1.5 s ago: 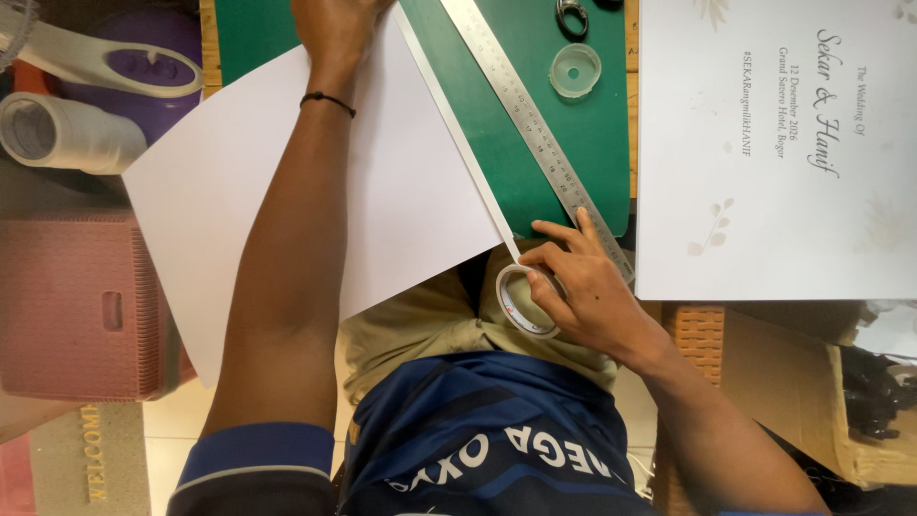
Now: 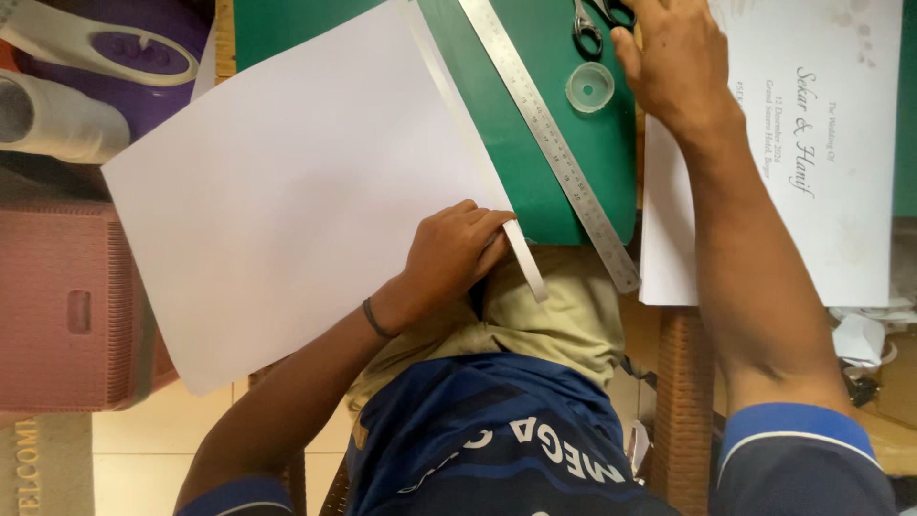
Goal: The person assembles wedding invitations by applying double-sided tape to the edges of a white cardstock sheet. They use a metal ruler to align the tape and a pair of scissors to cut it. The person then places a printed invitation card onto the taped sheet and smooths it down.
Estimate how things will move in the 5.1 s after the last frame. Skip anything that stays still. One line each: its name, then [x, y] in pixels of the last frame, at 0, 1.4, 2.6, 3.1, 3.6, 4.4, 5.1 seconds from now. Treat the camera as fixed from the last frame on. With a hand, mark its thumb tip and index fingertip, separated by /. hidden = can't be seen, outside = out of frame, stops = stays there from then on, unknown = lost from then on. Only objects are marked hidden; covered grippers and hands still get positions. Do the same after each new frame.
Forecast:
white double-sided tape roll: [526, 261] [529, 228] [538, 313] [552, 236] [561, 241] [504, 265] [524, 286]
black-handled scissors: [596, 17] [561, 111] [561, 134] stops
white printed wedding sheet: hidden hidden hidden [454, 107] [454, 107] [454, 107] [439, 153]
left hand: [506, 232]/[513, 215] [503, 205]/[489, 216] [527, 290]/[514, 269] [491, 225]/[481, 148] [472, 303]/[472, 209] [443, 135]/[443, 141] [396, 17]/[390, 19]
right hand: [611, 40]/[623, 6] [600, 144]/[575, 89] [569, 177]/[586, 158] [521, 278]/[514, 240] [530, 282]/[523, 250] [515, 327]/[515, 278] [525, 291]/[520, 269]

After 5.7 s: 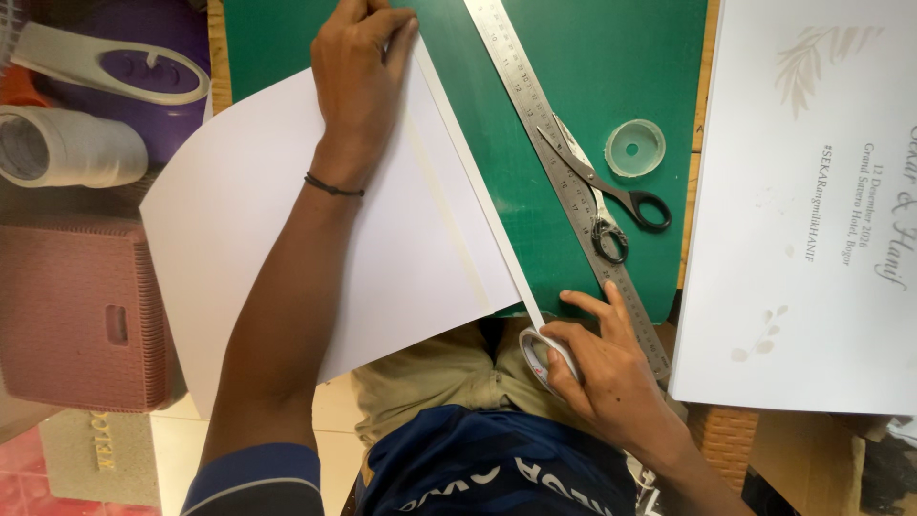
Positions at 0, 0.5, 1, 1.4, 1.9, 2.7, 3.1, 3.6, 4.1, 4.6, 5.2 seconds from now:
white double-sided tape roll: [546, 358] [542, 360] [548, 350] [559, 367] [512, 388] [526, 339] [515, 348] [506, 363] [690, 26] stops
black-handled scissors: [600, 188] [600, 188] [600, 188] [600, 188] [605, 193] [616, 289] [659, 225] [616, 191] [616, 191] [608, 148] [629, 202]
white printed wedding sheet: [322, 229] [322, 229] [322, 229] [322, 229] [322, 229] [294, 237] [292, 237] [299, 241] [295, 252] [302, 255] [376, 180]
white printed wedding sheet: [458, 193] [455, 190] [458, 180] [476, 176] [476, 176] [469, 176] [460, 183] [451, 187] [436, 253] stops
left hand: [416, 21]/[409, 23] outside/[398, 15] [420, 19]/[401, 9] [521, 340]/[547, 304] [526, 320]/[539, 294] [539, 276]/[517, 277] [533, 273]/[522, 267] [536, 281]/[525, 266] [534, 335]/[516, 259] [479, 342]/[469, 276] [197, 307]/[217, 285]
right hand: [548, 357]/[544, 331] [546, 355]/[539, 333] [543, 348]/[536, 317] [554, 356]/[549, 328] [625, 247]/[651, 202] [678, 298]/[627, 252] [692, 271]/[686, 214] [568, 364]/[560, 341] [591, 103]/[586, 58] [607, 145]/[610, 109] [623, 147]/[627, 116]

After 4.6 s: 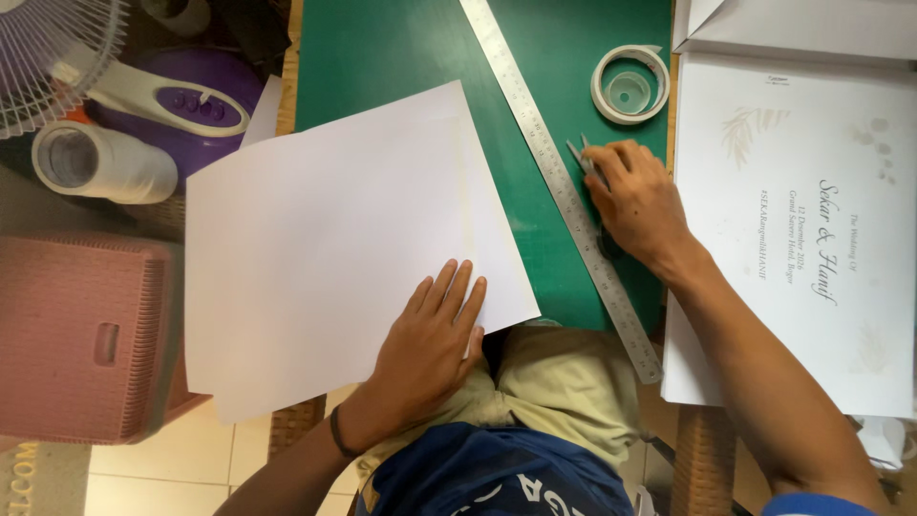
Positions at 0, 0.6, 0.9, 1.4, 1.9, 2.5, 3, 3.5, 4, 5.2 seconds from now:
black-handled scissors: [590, 168] [615, 161] [630, 157] stops
white printed wedding sheet: [332, 251] [395, 198] [349, 214] [383, 274] [515, 237] [573, 316] [600, 401] [608, 423] [595, 402] [477, 245]
white printed wedding sheet: [494, 215] [494, 215] [494, 215] [430, 86] hidden hidden hidden hidden hidden hidden
left hand: [485, 335]/[478, 276] [208, 310]/[226, 294] [217, 354]/[236, 355] [208, 412]/[210, 392] [351, 243]/[349, 201] [314, 353]/[175, 320] [212, 419]/[172, 363] outside/[181, 392] outside/[174, 359] [325, 48]/[328, 81]
right hand: [585, 176]/[587, 148] [600, 170]/[602, 148] [496, 374]/[483, 366] [506, 256]/[500, 246] [712, 247]/[693, 246] [894, 341]/outside outside outside outside [443, 27]/[437, 28]

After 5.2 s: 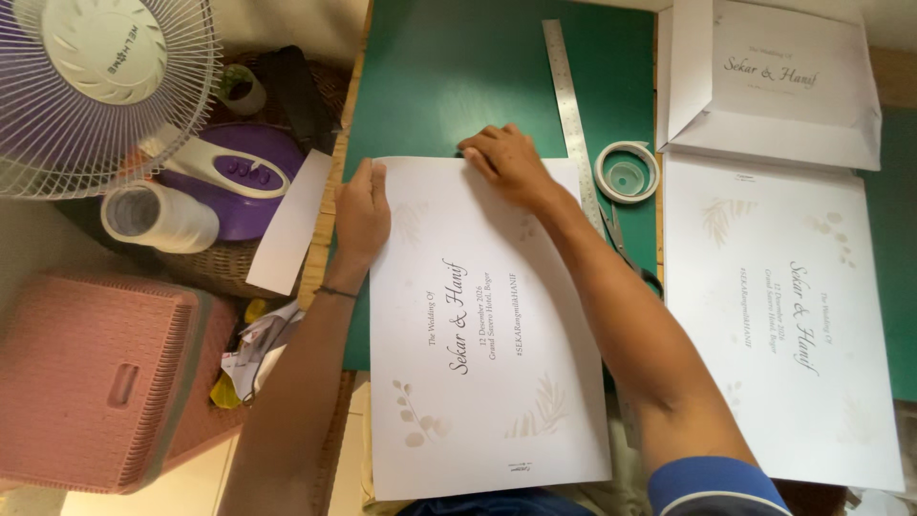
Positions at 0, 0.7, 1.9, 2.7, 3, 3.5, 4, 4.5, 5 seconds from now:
white printed wedding sheet: [487, 322] [487, 304] [482, 304] [477, 298] [481, 302] stops
left hand: [380, 165]/[377, 187] [426, 188]/[431, 169] [406, 219]/[371, 186] [409, 220]/[372, 183] [410, 221]/[372, 187] [413, 223]/[371, 188] [417, 220]/[374, 185] [406, 219]/[369, 187] [410, 212]/[392, 175]
right hand: [468, 154]/[462, 154] [438, 187]/[442, 174] [383, 157]/[389, 159] [383, 166]/[384, 170] [391, 155]/[391, 157] [736, 283]/[743, 273] unknown

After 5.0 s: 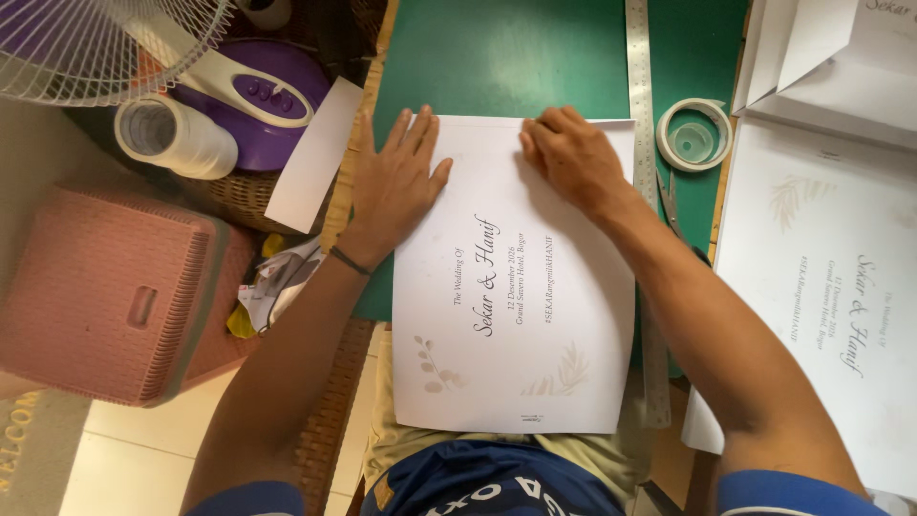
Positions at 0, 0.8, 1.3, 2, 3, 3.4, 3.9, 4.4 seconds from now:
white printed wedding sheet: [513, 272] [508, 264] [488, 258] [515, 269] [510, 278] [510, 271] [509, 266] [510, 263]
left hand: [447, 160]/[431, 115] [427, 159]/[389, 113] [401, 140]/[397, 119] [427, 147]/[414, 127] [436, 165]/[413, 125] [438, 170]/[404, 127] [445, 179]/[405, 134] [449, 179]/[405, 132]
right hand: [525, 139]/[533, 133] [525, 136]/[529, 95] [502, 408]/[476, 370] [480, 104]/[476, 97] [584, 134]/[592, 140] [476, 167]/[466, 139] [404, 100]/[408, 93] [408, 88]/[410, 84]

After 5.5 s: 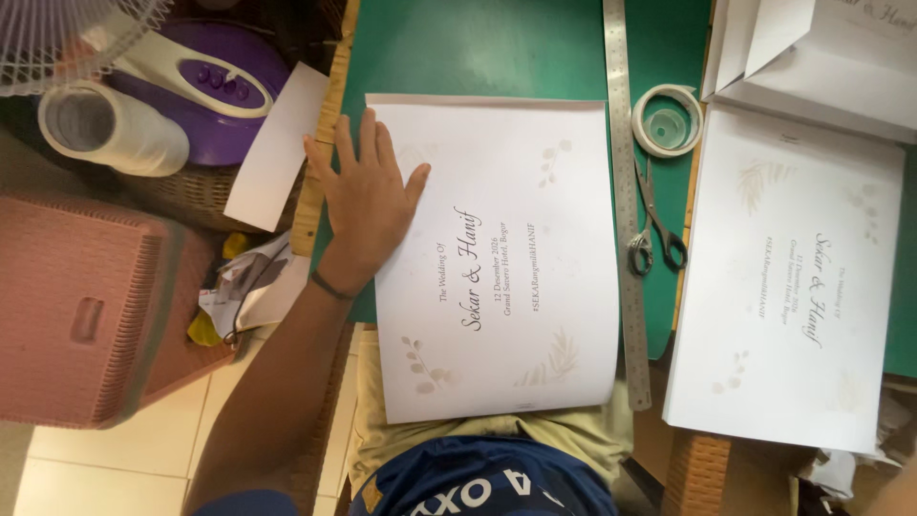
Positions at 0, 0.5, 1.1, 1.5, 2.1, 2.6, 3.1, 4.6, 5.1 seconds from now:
long metal ruler: [623, 179] [623, 179] [623, 179] [623, 179] [623, 179] [545, 199] [474, 195] [489, 217] [490, 221]
white printed wedding sheet: [494, 258] [489, 266] [484, 265] [489, 266] [486, 260] [463, 184] [459, 202] stops
left hand: [426, 169]/[376, 125] [422, 165]/[374, 117] [410, 154]/[368, 111] [411, 152]/[392, 104] [490, 372]/[506, 306] [476, 359]/[486, 262] [469, 85]/[425, 19] [484, 99]/[467, 78] [486, 93]/[470, 90]
right hand: [818, 351]/[817, 349] [801, 254]/[799, 242] [448, 124]/[440, 102] [507, 127]/[515, 121] [559, 374]/[583, 311] [563, 374]/[566, 307] [498, 364]/[512, 315] [498, 368]/[525, 303] [491, 371]/[521, 302]

